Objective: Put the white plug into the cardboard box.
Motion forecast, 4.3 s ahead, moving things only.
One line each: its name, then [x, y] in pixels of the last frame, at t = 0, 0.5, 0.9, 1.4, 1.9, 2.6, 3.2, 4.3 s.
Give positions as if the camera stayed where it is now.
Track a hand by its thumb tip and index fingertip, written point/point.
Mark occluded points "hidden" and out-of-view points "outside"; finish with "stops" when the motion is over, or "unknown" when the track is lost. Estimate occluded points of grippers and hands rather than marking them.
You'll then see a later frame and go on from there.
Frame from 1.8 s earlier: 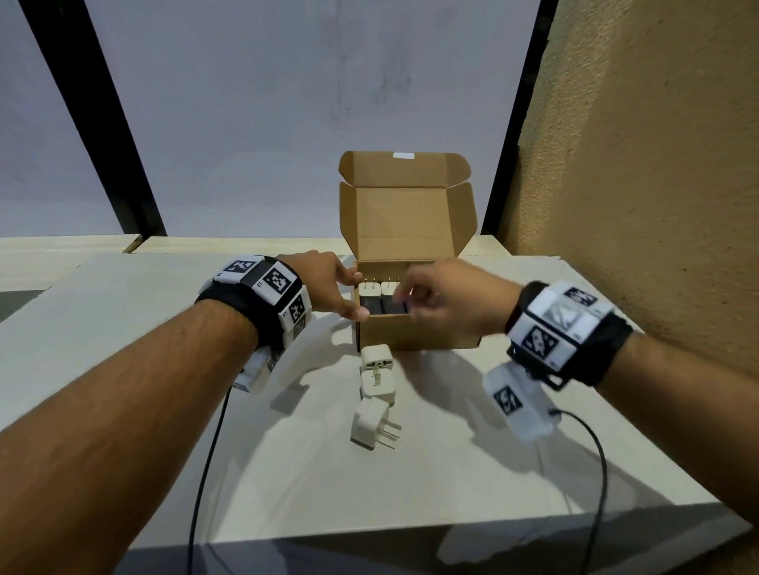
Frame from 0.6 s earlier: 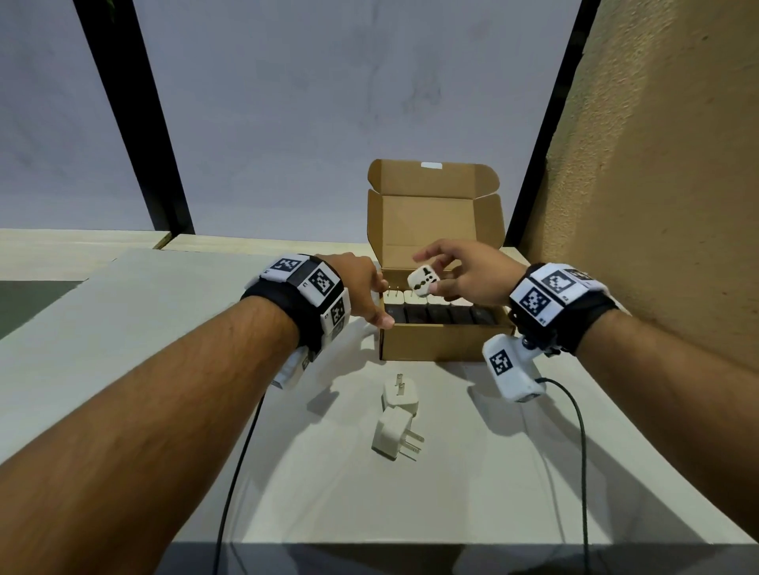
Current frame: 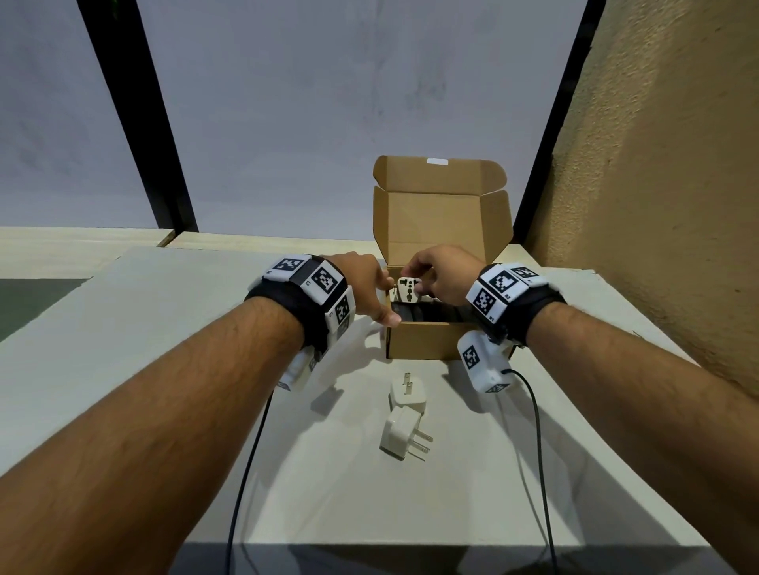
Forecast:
white plug adapter: [408, 392] [408, 392] [408, 392] [408, 392] [408, 392] [446, 345] [441, 270] [425, 289]
right hand: [418, 289]/[405, 275] [417, 285]/[403, 274] [417, 274]/[403, 269] [419, 290]/[400, 269] [421, 400]/[378, 368] [449, 368]/[420, 336] [438, 283]/[429, 252] [426, 299]/[423, 279]

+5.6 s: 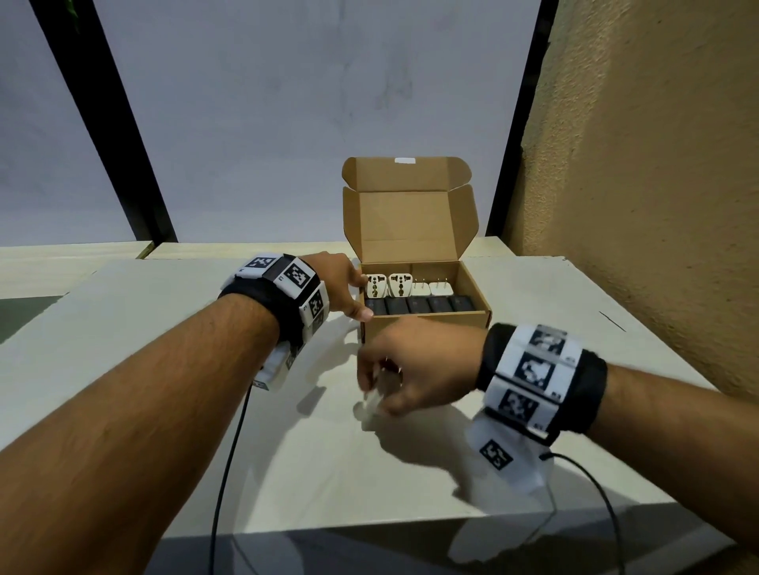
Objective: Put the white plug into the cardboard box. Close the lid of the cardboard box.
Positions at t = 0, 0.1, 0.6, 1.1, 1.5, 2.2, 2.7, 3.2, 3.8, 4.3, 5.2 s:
white plug adapter: [375, 403] [389, 350] [438, 271] [426, 274] [423, 283] stops
left hand: [376, 312]/[368, 277] [375, 315]/[368, 281] [377, 313]/[368, 277] [378, 313]/[369, 277] [378, 312]/[367, 276] [376, 313]/[366, 279] [378, 314]/[367, 279] [377, 314]/[368, 276] [375, 313]/[366, 276] [375, 295]/[363, 260] [351, 250]/[349, 209]
right hand: [373, 407]/[362, 388] [387, 361]/[373, 340] [439, 292]/[421, 260] [414, 287]/[422, 261] [411, 292]/[421, 275] [416, 291]/[418, 273] [417, 291]/[423, 274] [419, 290]/[422, 272] [445, 299]/[440, 293] [442, 283]/[438, 262] [472, 197]/[477, 203]

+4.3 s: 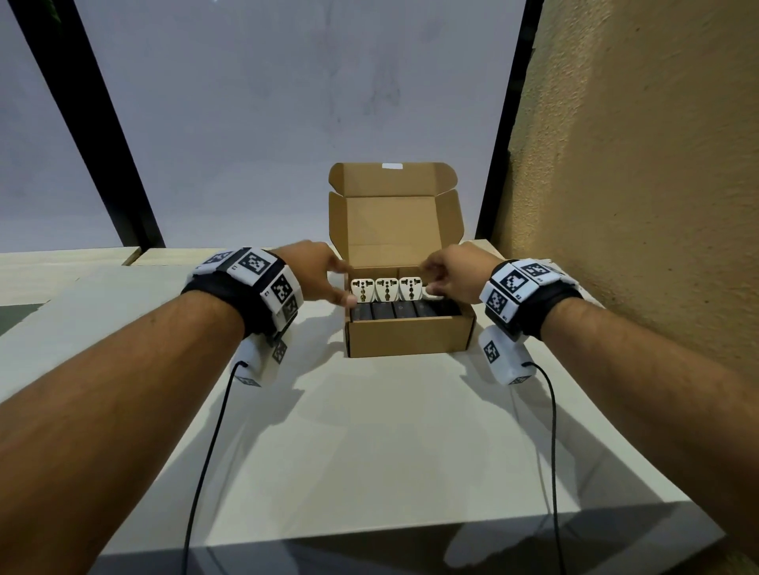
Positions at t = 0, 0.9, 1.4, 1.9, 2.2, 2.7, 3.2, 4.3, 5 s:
cardboard box with hinged lid: [402, 282] [406, 279] [410, 285] [410, 306] [411, 307] [411, 308] [411, 318] stops
left hand: [358, 301]/[348, 265] [335, 255]/[334, 215] [321, 265]/[354, 237] [363, 265]/[355, 280] [365, 274]/[354, 281] [367, 295]/[359, 287] [366, 306]/[356, 291] [366, 308]/[349, 293] [367, 334]/[351, 337]
right hand: [426, 287]/[423, 266] [454, 202]/[460, 208] [460, 252]/[469, 208] [494, 300]/[453, 274] [500, 257]/[474, 248] [443, 281]/[449, 283] [438, 300]/[444, 295] [430, 308]/[440, 286] [451, 325]/[466, 302]

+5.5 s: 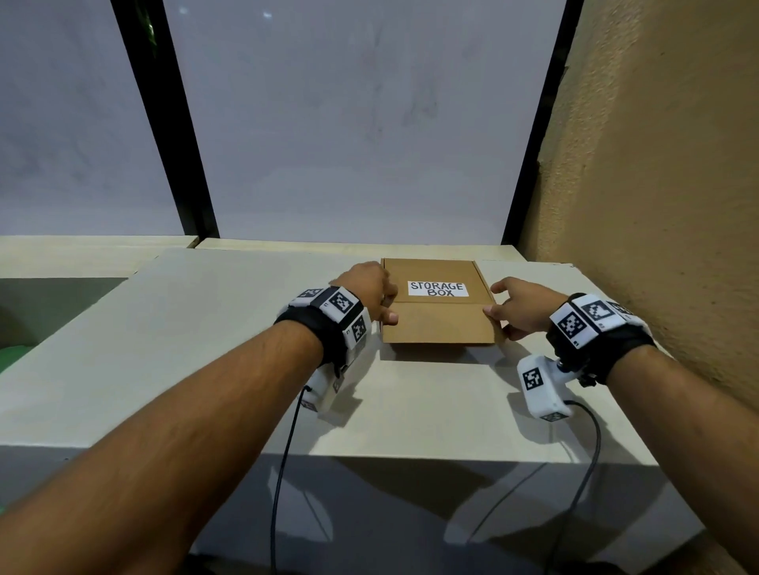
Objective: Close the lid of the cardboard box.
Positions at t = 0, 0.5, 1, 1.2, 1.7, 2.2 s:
left hand: [397, 316]/[390, 293] [404, 311]/[394, 292] [406, 317]/[397, 295] [401, 321]/[394, 287] [400, 318]/[387, 328] [400, 329]/[370, 305]
right hand: [484, 305]/[493, 289] [488, 304]/[489, 318] [485, 305]/[490, 318] [485, 302]/[488, 318] [486, 303]/[489, 317] [481, 314]/[492, 311]

